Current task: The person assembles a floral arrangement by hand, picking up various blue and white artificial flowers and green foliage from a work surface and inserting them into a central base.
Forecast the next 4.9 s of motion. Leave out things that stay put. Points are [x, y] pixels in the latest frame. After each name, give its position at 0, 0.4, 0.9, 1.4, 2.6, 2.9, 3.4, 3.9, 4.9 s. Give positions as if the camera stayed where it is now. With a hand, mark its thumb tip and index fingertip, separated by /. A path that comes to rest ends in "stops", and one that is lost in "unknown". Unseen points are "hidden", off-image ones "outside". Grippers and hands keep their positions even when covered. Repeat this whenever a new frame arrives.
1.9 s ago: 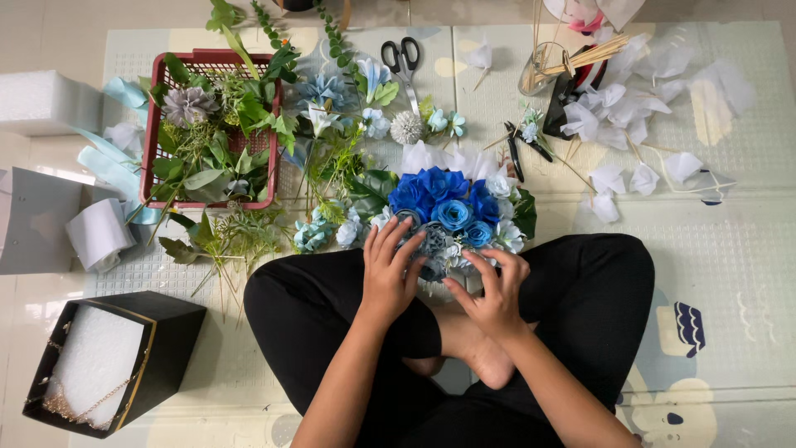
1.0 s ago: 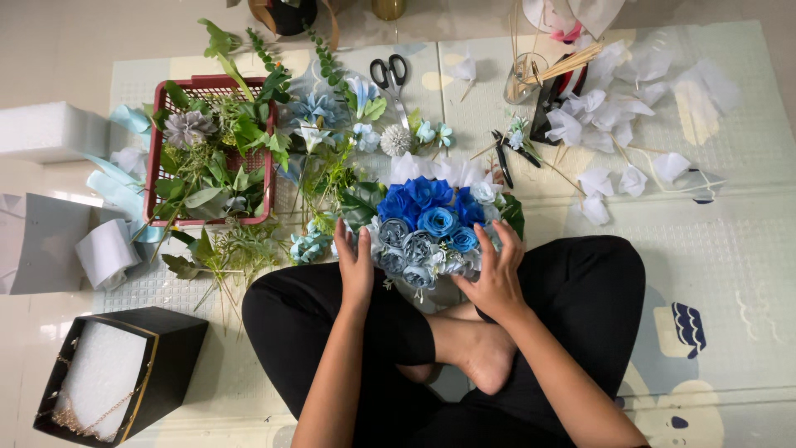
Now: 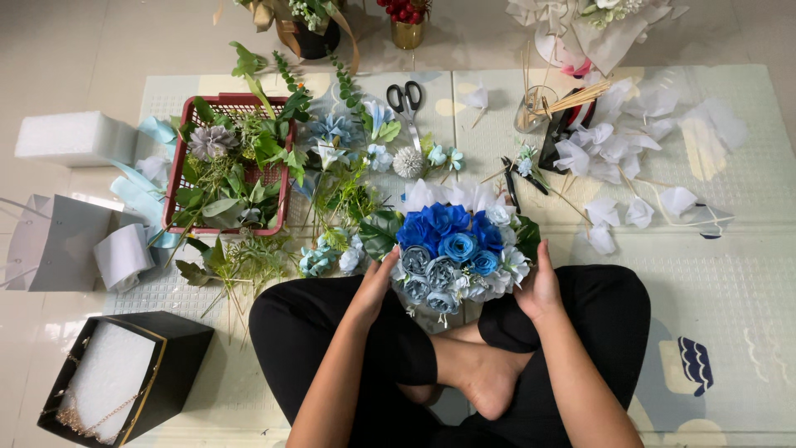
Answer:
pale blue peony stem: [379, 157] [379, 157] [379, 157] [377, 154] [431, 287] [481, 338] [510, 337] [511, 327] [591, 194]
left hand: [404, 238]/[394, 241] [380, 237]/[381, 247] [380, 260]/[362, 247] [356, 188]/[353, 170] [425, 280]/[426, 287] [478, 338]/[477, 341] [514, 358]/[512, 359] [507, 349]/[513, 339] [476, 202]/[468, 207]
right hand: [546, 230]/[514, 234] [517, 240]/[513, 239] [522, 260]/[537, 249] [554, 232]/[554, 224] [519, 307]/[508, 283] [471, 366]/[467, 323] [502, 378]/[489, 347] [496, 350]/[499, 347] [555, 187]/[558, 187]

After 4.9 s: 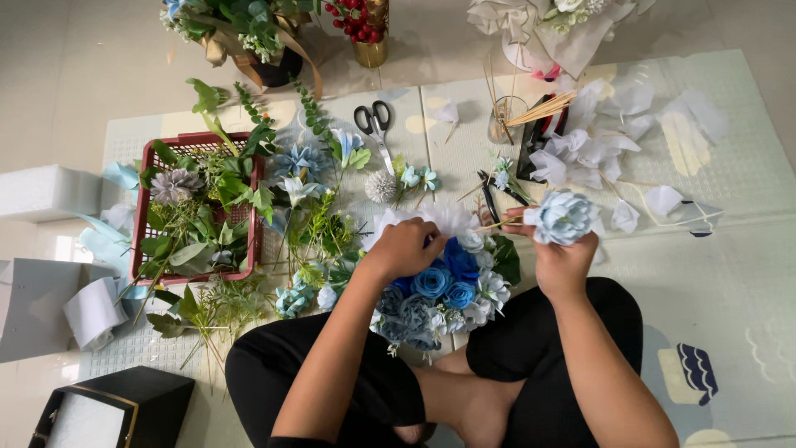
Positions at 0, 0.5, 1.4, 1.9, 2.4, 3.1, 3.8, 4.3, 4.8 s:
blue and white floral arrangement: [433, 280] [430, 278] [425, 266] [422, 265] [424, 266] [420, 263] [417, 256] [417, 260] [418, 266]
pale blue peony stem: [563, 218] [453, 213] [459, 248] [448, 240] [444, 246] [444, 258] [435, 248] [436, 252] [433, 254]
left hand: [443, 238]/[437, 241] [422, 258]/[419, 252] [418, 243]/[416, 239] [418, 240]/[418, 227] [418, 244]/[417, 230] [417, 242]/[416, 230] [422, 241]/[421, 223] [425, 243]/[423, 228] [421, 249]/[421, 234]
right hand: [520, 221]/[523, 221] [434, 214]/[441, 218] [451, 250]/[451, 232] [436, 239]/[433, 226] [432, 243]/[435, 235] [436, 256]/[440, 252] [433, 255]/[447, 245] [434, 262]/[451, 250] [434, 250]/[446, 250]

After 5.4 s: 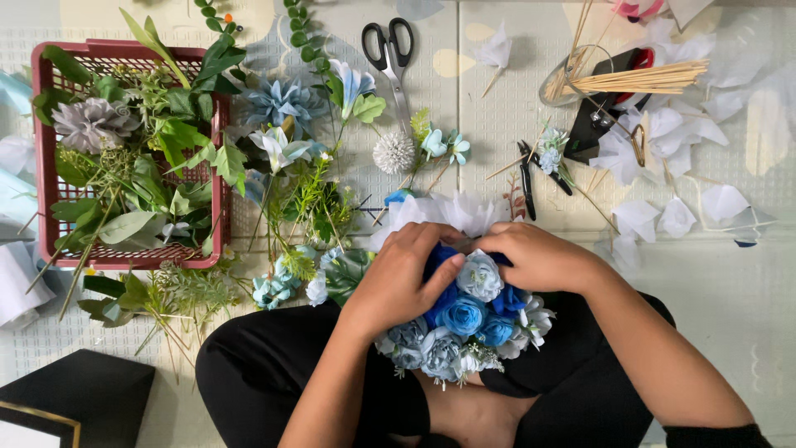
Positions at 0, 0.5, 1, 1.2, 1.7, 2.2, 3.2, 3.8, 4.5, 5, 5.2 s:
blue and white floral arrangement: [455, 304] [462, 319] [457, 328] [460, 327] [475, 351] [476, 364] [464, 311] [462, 291] [467, 299] [463, 304] [463, 304]
pale blue peony stem: [479, 276] [483, 287] [488, 294] [488, 294] [488, 294] [488, 294] [490, 281] stops
left hand: [460, 261]/[458, 242] [471, 287]/[458, 270] [453, 327]/[453, 297] [465, 323]/[466, 296] [456, 366]/[462, 312] [464, 390]/[481, 354] [376, 301]/[369, 283] [350, 270]/[337, 260] [360, 286]/[349, 280] [292, 317]/[268, 299] [252, 257]/[244, 231]
right hand: [493, 269]/[483, 263] [500, 270]/[511, 289] [501, 351]/[507, 307] [504, 326]/[511, 303] [545, 356]/[558, 301] [485, 397]/[493, 337] [555, 320]/[519, 292] [583, 308]/[602, 289] [377, 367]/[369, 348] [483, 397]/[487, 376] [618, 333]/[618, 325]

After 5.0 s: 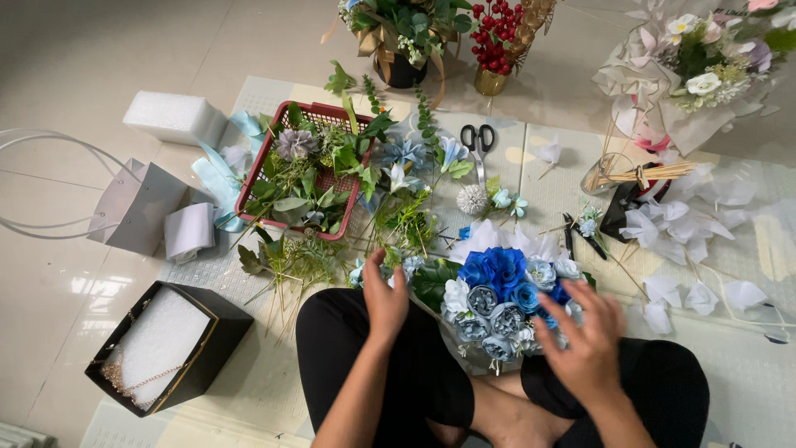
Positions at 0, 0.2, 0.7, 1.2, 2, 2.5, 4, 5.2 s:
blue lily stem: [369, 199] [369, 199] [388, 190] [415, 183] [384, 171] [414, 188] stops
white lily stem: [399, 178] [399, 178] [412, 174] [457, 200] [449, 215] stops
teal rose with fern sprig: hidden hidden hidden hidden hidden hidden [359, 185] [608, 409]
left hand: [397, 268]/[383, 252] [371, 233]/[369, 218] [378, 231]/[389, 203] [414, 208]/[406, 197] [387, 208]/[371, 190] [412, 216]/[408, 212] [388, 230]/[387, 227] [536, 345]/[571, 337]
right hand: [536, 321]/[541, 296] [642, 328]/[641, 317] [641, 326]/[640, 316] [640, 324]/[638, 316] [638, 318]/[635, 311] [632, 321]/[630, 315] [640, 324]/[639, 322] [569, 382]/[568, 380]

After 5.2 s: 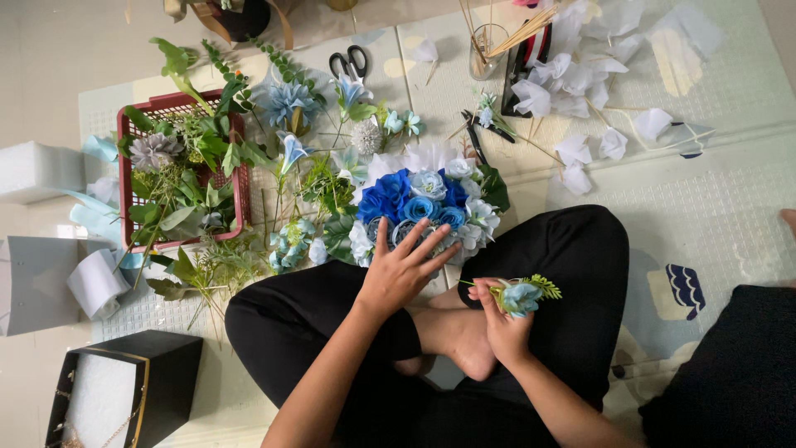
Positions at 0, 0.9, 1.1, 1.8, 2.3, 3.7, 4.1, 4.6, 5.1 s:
blue and white floral arrangement: [420, 212] [404, 148] [402, 146] [404, 154] [413, 201] [415, 210] stops
teal rose with fern sprig: [520, 296] [453, 174] [441, 169] [427, 177] [437, 264] [436, 251] stops
left hand: [438, 264]/[460, 247] [402, 174]/[427, 122] [401, 174]/[426, 121] [404, 193]/[431, 138] [409, 236]/[445, 219] [423, 271]/[425, 263] [423, 269]/[419, 263] [417, 271]/[414, 263] [412, 275]/[410, 266]
right hand: [480, 286]/[481, 284] [424, 167]/[437, 178] [429, 172]/[433, 186] [428, 184]/[432, 196] [433, 243]/[436, 253] [424, 240]/[426, 249] [425, 240]/[427, 249] [420, 245]/[423, 254] [416, 247]/[419, 255]

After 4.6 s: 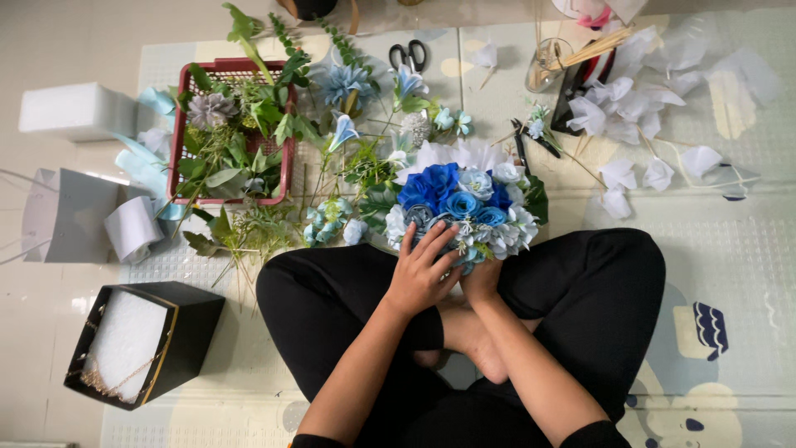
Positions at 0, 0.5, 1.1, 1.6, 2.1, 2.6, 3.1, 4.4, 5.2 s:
blue and white floral arrangement: [461, 207] [459, 208] [458, 183] [459, 165] [467, 205] [464, 201] [464, 201] [458, 137] [448, 137]
teal rose with fern sprig: [471, 254] [471, 253] [469, 225] [478, 187] [484, 254] [480, 252] [480, 252] hidden hidden
turquoise hydrangea sprig: [327, 219] [327, 219] [327, 219] [327, 219] [333, 225] [376, 320] [490, 346] [502, 170] [474, 162]
left hand: [463, 262]/[462, 254] [457, 266]/[458, 256] [457, 233]/[455, 216] [313, 206]/[307, 197] [334, 189]/[328, 189] [393, 273]/[392, 279] [481, 303]/[497, 308] [455, 170]/[481, 146] [448, 163]/[472, 139]
right hand: [460, 241]/[461, 250] [455, 243]/[457, 251] [467, 228]/[468, 236] [473, 202]/[479, 209] [486, 267]/[489, 266] [475, 297]/[473, 284] [510, 337]/[507, 323] [483, 164]/[493, 171] [468, 165]/[472, 169]

